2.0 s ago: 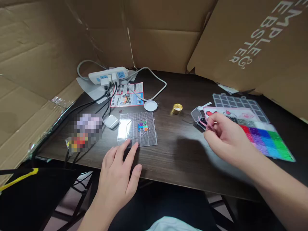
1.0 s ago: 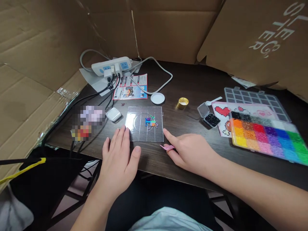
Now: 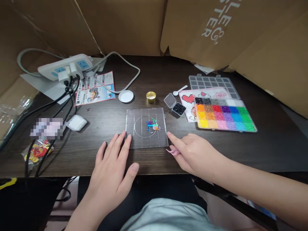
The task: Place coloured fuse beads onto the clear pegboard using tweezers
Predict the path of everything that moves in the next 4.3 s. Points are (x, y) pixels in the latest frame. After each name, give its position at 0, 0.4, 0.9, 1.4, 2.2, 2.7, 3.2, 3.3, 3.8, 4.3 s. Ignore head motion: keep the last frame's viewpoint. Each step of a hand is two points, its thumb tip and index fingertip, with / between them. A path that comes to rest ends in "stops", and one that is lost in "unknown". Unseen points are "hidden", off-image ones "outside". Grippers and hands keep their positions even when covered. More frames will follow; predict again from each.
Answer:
pink tweezers: (173, 152) (166, 123) (183, 124) (170, 126) stops
left hand: (132, 162)/(130, 138) (133, 162)/(131, 137) (176, 127)/(163, 137) unknown
right hand: (175, 146)/(168, 135) (167, 132)/(164, 126) (169, 126)/(162, 127) (173, 126)/(166, 129) (172, 126)/(166, 130) (172, 127)/(167, 131) (174, 127)/(173, 137) (174, 127)/(173, 136) (173, 128)/(175, 139) (172, 128)/(168, 134)

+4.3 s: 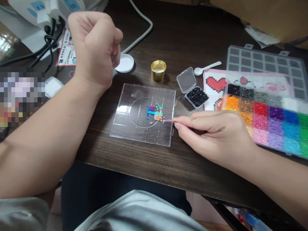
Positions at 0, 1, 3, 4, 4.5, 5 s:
pink tweezers: (174, 122) (174, 121) outside (175, 129) (177, 123) (174, 124)
left hand: (119, 40)/(109, 50) (124, 28)/(108, 52) (131, 49)/(128, 54) (134, 38)/(124, 64) (135, 42)/(122, 60) (137, 34)/(129, 57)
right hand: (178, 123)/(170, 129) (178, 124)/(171, 136) (303, 142)/(290, 143) (176, 129)/(163, 133) (181, 124)/(172, 132) (178, 126)/(169, 134)

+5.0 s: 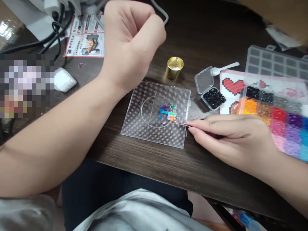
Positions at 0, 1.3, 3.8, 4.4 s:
pink tweezers: (188, 126) (191, 120) outside (273, 166)
left hand: (156, 26)/(147, 51) (163, 35)/(150, 60) unknown
right hand: (192, 127)/(182, 135) (193, 122)/(181, 127) (302, 161)/(294, 153) (264, 166)/(266, 158)

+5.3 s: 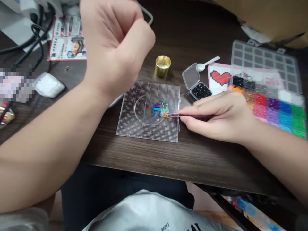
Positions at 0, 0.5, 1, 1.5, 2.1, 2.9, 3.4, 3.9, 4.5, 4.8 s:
pink tweezers: (182, 116) (180, 117) (177, 116) (177, 116) (206, 143) (284, 134) (278, 133) (257, 128) (257, 126) (260, 125)
left hand: (145, 37)/(135, 63) (138, 39)/(127, 58) (127, 35)/(117, 48) (114, 23)/(106, 32) (135, 3)/(114, 43) (143, 44)/(141, 60) (144, 46)/(141, 61) (145, 48)/(141, 64) (145, 45)/(144, 62) (147, 46)/(139, 68)
right hand: (181, 118)/(170, 118) (182, 119)/(171, 122) (181, 119)/(171, 122) (180, 119)/(171, 123) (212, 145)/(199, 151) (271, 134)/(271, 133) (271, 134)/(269, 131) (258, 131)/(254, 127) (254, 129)/(251, 125) (258, 128)/(253, 122)

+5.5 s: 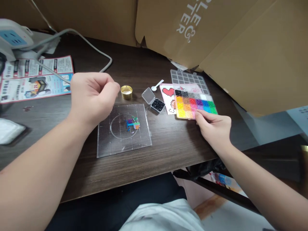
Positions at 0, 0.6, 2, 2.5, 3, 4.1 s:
pink tweezers: (197, 112) (197, 116) (148, 125) (148, 125) (150, 124) (215, 124)
right hand: (196, 114)/(194, 111) (197, 118)/(194, 116) (151, 126)/(142, 130) (150, 127)/(143, 131) (151, 126)/(143, 130) (212, 123)/(208, 120)

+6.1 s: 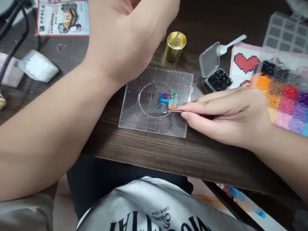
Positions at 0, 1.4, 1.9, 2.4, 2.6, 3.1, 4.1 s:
pink tweezers: (181, 111) (177, 111) (176, 111) (175, 112) (176, 112) (185, 109) (307, 141)
left hand: outside/(148, 23) outside/(158, 37) outside/(158, 39) (136, 40)/(136, 3) (133, 64)/(133, 4) outside/(148, 27) (156, 10)/(138, 31)
right hand: (183, 112)/(172, 117) (180, 113)/(169, 120) (180, 112)/(169, 120) (180, 113)/(170, 121) (180, 113)/(172, 123) (187, 113)/(174, 118) (297, 140)/(291, 137)

